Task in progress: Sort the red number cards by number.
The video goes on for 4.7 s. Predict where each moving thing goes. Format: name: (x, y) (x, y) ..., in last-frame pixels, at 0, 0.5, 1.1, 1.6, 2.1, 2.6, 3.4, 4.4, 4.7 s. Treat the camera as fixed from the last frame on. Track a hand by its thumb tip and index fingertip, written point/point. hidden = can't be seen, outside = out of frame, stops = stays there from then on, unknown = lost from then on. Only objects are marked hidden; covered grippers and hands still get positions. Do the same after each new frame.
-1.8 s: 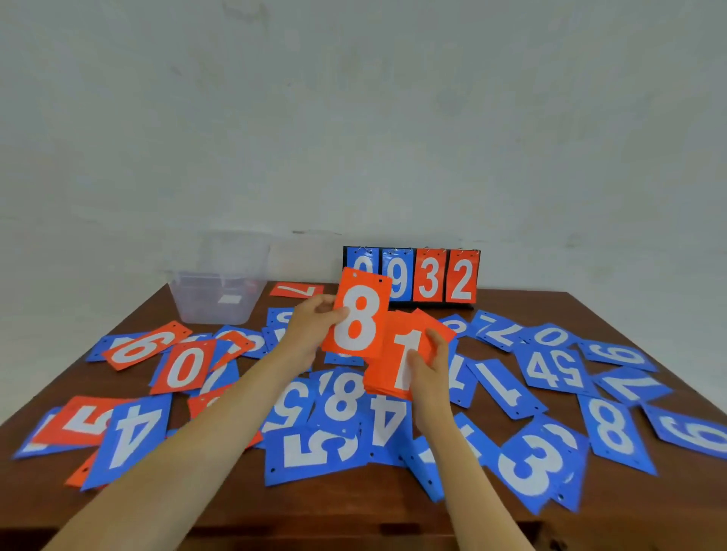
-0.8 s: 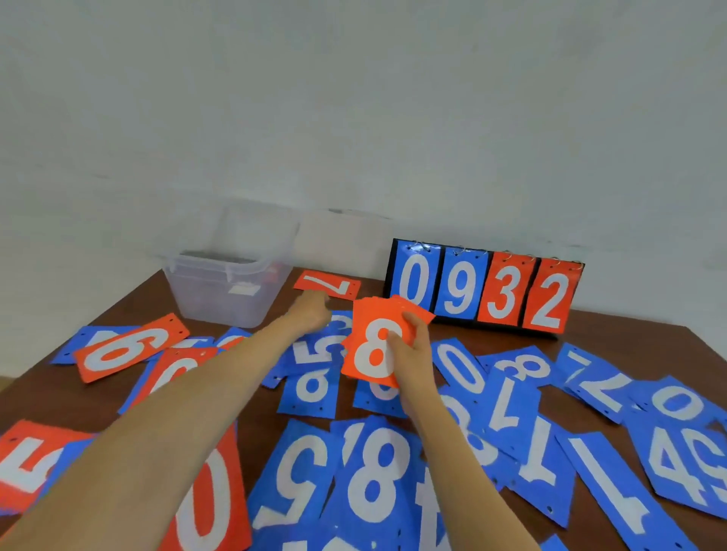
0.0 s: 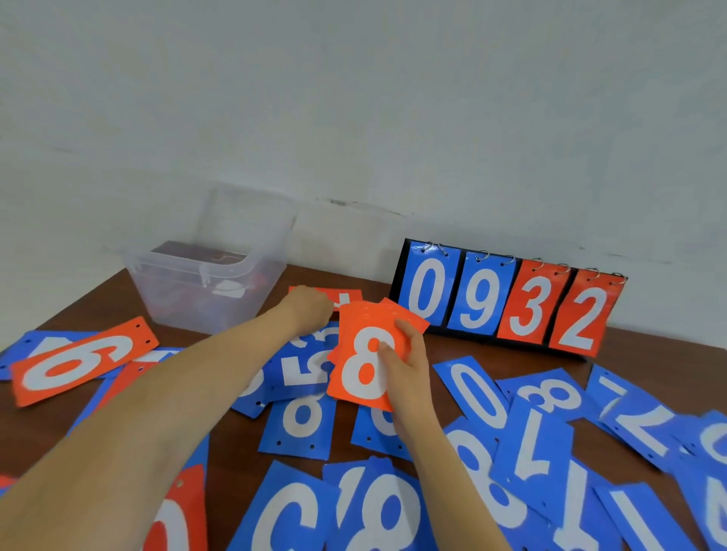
stack of red number cards: (374, 352) (424, 423) outside outside outside outside outside (338, 532) outside
red 8 card: (367, 361) (415, 437) hidden hidden hidden hidden hidden hidden hidden
red 7/8 card: (328, 299) (361, 325) outside outside outside outside hidden hidden hidden
red 0 card: (176, 523) (176, 523) (176, 523) (171, 510) (185, 514) (248, 498) (365, 540) (340, 498) (347, 513)
red 0/9 card: (127, 381) (127, 381) (127, 381) (127, 381) (127, 381) (127, 381) (127, 381) (158, 394) (186, 398)
left hand: (318, 306)/(312, 314) (342, 309)/(346, 307) outside outside/(184, 528) outside/(197, 535) outside outside (147, 441)/(147, 409) (144, 445)/(143, 410)
right hand: (382, 338)/(398, 315) (438, 404)/(459, 371) outside outside outside outside outside/(446, 519) (343, 524)/(393, 465) outside/(406, 484)

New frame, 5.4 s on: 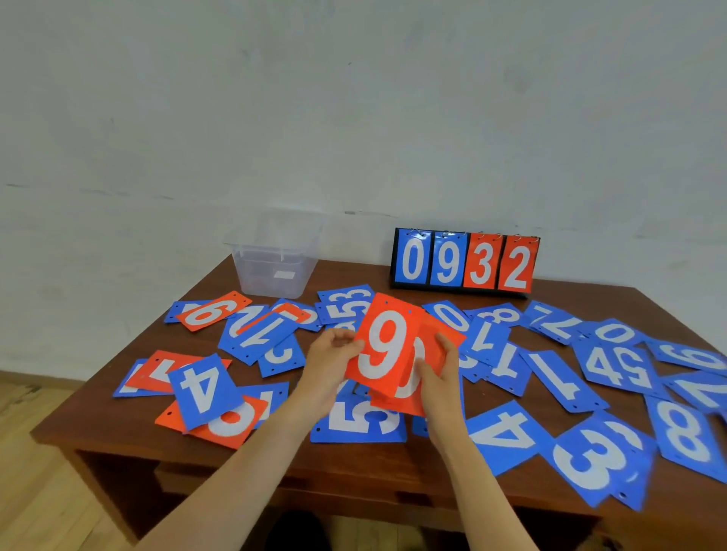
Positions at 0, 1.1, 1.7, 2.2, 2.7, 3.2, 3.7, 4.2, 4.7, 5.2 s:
stack of red number cards: (418, 364) (364, 329) (379, 341) (427, 352) (402, 346) (345, 340) (332, 339) (361, 344) (397, 370) (378, 382)
red 0/9 card: (384, 343) (350, 323) (369, 336) (421, 355) hidden hidden hidden hidden hidden hidden
red 6 card: (292, 312) (292, 312) (305, 306) (371, 322) (391, 362) (340, 348) (328, 348) (356, 354) hidden hidden
red 6/7 card: (212, 310) (212, 310) (212, 310) (212, 310) (212, 310) (211, 309) (220, 309) (294, 293) (378, 373) (369, 391)
left hand: (363, 338)/(360, 335) (304, 320)/(292, 321) (306, 302)/(305, 317) (352, 289)/(354, 287) (380, 316)/(372, 312) (247, 312)/(231, 303) (225, 320)/(229, 308) (272, 301)/(283, 282) (364, 357)/(355, 334) (265, 418)/(248, 390)
right hand: (420, 352)/(437, 329) (364, 321)/(385, 301) (379, 332)/(403, 311) (428, 344)/(452, 320) (399, 341)/(431, 315) (350, 329)/(367, 309) (335, 329)/(355, 309) (364, 333)/(385, 311) (410, 344)/(421, 329) (383, 365)/(411, 338)

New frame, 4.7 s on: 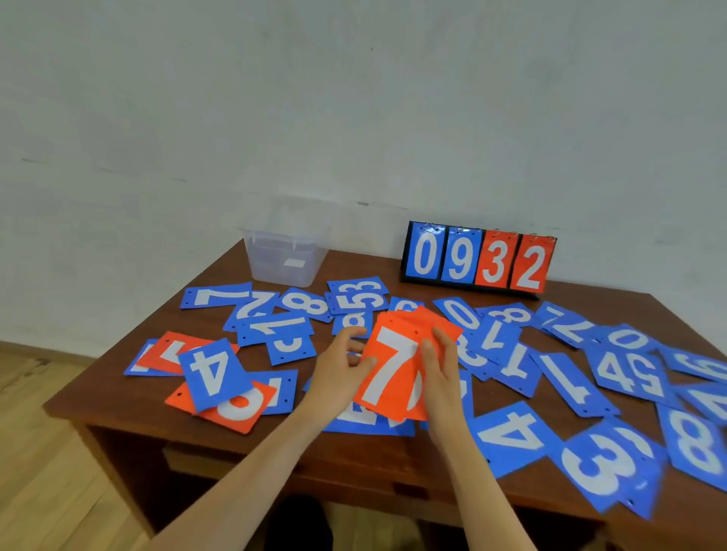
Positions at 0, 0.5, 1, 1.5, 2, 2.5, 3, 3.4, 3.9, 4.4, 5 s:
stack of red number cards: (409, 364) (388, 374) (382, 384) (390, 385) (387, 382) (389, 383) (395, 370) (361, 368) (346, 370) (350, 368) (402, 370)
red 6/7 card: (390, 366) (380, 384) (372, 394) (380, 394) (378, 392) (382, 392) hidden hidden hidden hidden hidden
red 8 card: (229, 403) (222, 403) (237, 404) (281, 395) (303, 380) (346, 318) (380, 378) (348, 381) (331, 382) (335, 379) (395, 382)
red 5 card: (178, 353) (178, 353) (178, 353) (178, 353) (178, 353) (178, 353) (178, 353) (178, 353) (204, 371) (210, 329) (355, 344)
blue 4 card: (214, 374) (214, 374) (220, 370) (255, 360) stops
left hand: (376, 349)/(367, 326) (274, 404)/(257, 375) (288, 411)/(269, 384) (303, 404)/(307, 388) (298, 374)/(306, 365) (314, 311)/(327, 309) (365, 378)/(373, 358) (274, 366)/(271, 344) (214, 382)/(179, 345) (201, 307)/(189, 288) (370, 297)/(376, 283)
right hand: (424, 338)/(434, 324) (395, 359)/(423, 332) (390, 368)/(419, 342) (397, 368)/(426, 344) (395, 366)/(423, 341) (398, 367)/(426, 342) (411, 343)/(426, 331) (364, 354)/(394, 329) (348, 356)/(378, 329) (352, 354)/(382, 329) (402, 354)/(432, 326)

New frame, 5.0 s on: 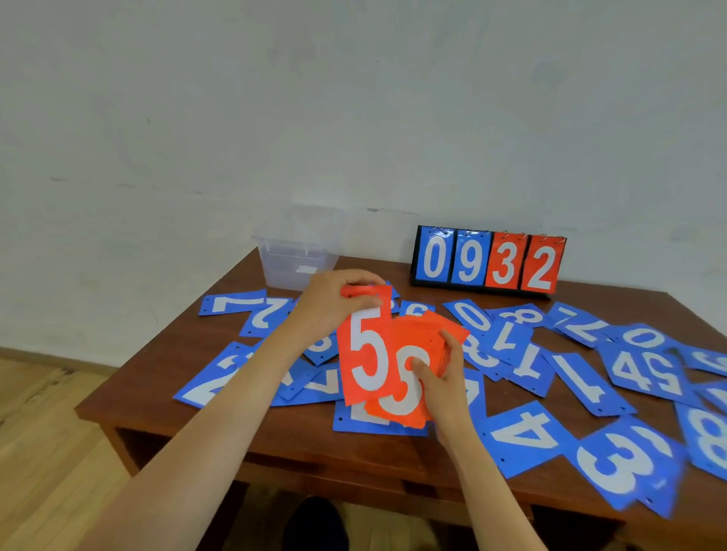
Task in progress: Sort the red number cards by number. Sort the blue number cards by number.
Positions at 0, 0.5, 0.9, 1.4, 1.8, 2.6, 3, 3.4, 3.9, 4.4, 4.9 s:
stack of red number cards: (413, 370) (452, 371) (465, 355) (464, 381) (463, 394) (457, 399) (453, 380) (440, 294) (411, 267) (381, 272) (383, 280)
red 5 card: (367, 344) (469, 372) (478, 356) hidden hidden hidden hidden hidden hidden hidden hidden
blue 5 card: (368, 305) (368, 305) (368, 305) (368, 305) (368, 305) (368, 305) (368, 305) (368, 305) (368, 305) (358, 320) (352, 322)
left hand: (381, 298)/(386, 285) (464, 329)/(434, 290) (456, 373)/(447, 345) (428, 377)/(447, 345) (440, 386)/(439, 359) (434, 363)/(430, 360) (438, 372)/(423, 354) (428, 301)/(416, 292) (380, 281)/(372, 276) (353, 320)/(354, 306) (351, 321)/(351, 309)
right hand: (413, 354)/(442, 327) (461, 356)/(497, 325) (469, 348)/(529, 323) (467, 384)/(494, 364) (502, 361)/(514, 360) (502, 367)/(495, 370) (500, 348)/(489, 358) (442, 310)/(460, 294) (419, 270)/(432, 250) (385, 266)/(389, 260) (388, 281)/(393, 267)

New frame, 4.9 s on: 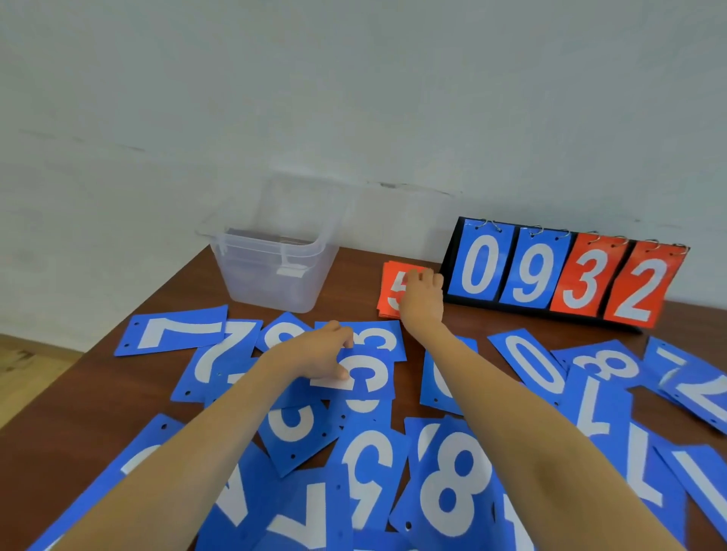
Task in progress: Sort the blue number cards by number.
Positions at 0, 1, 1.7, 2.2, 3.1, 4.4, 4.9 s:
blue 5 card: (354, 374) (542, 487) (593, 549) (600, 550) outside outside outside
blue 8/7 card: (453, 485) (453, 485) (449, 474) (477, 462) outside outside outside
blue 5/6 card: hidden hidden hidden hidden hidden (462, 457) (449, 469)
left hand: (352, 370)/(353, 345) (518, 447)/(517, 441) (464, 541)/(398, 439) (446, 460)/(437, 457) (569, 542)/(570, 518) (507, 473)/(470, 425) (485, 493)/(438, 401)
right hand: (408, 296)/(416, 274) (542, 476)/(519, 447) outside/(605, 525) outside/(612, 534) outside outside outside

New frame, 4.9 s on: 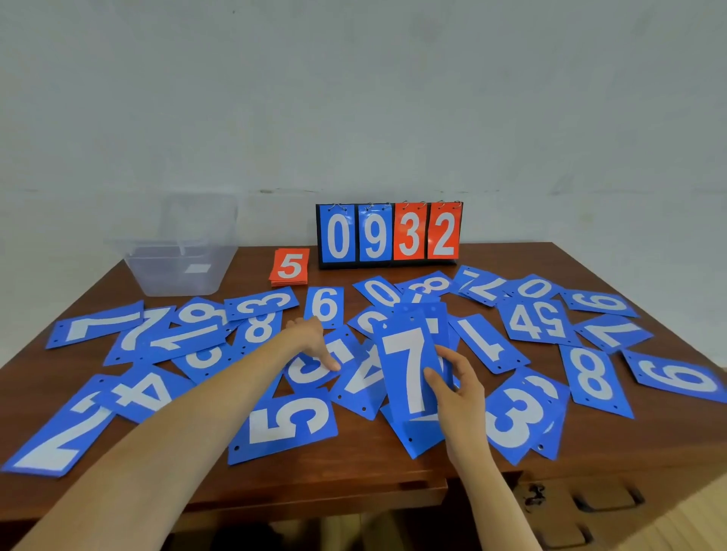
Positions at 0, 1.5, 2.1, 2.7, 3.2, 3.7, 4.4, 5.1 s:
blue 5/6 card: (321, 361) (395, 329) (396, 336) (408, 351) (417, 355) hidden hidden hidden
blue 9/0 card: (324, 307) (325, 306) (326, 313) (331, 346) (353, 343) (375, 371) (383, 379) (378, 399)
blue 5 card: (283, 424) (283, 424) (283, 424) (283, 424) (283, 424) (283, 424) (282, 453) (291, 478)
left hand: (341, 364)/(313, 325) (334, 304)/(298, 296) (308, 308)/(305, 310) (307, 336)/(322, 329) (328, 334)/(337, 316) (359, 347)/(358, 330) (315, 459)/(303, 425) (310, 462)/(258, 431)
right hand: (429, 368)/(433, 350) (402, 330)/(412, 311) (400, 336)/(411, 314) (415, 350)/(429, 328) (431, 357)/(441, 332) (378, 367)/(394, 340) (392, 378)/(407, 350) (387, 396)/(402, 366)

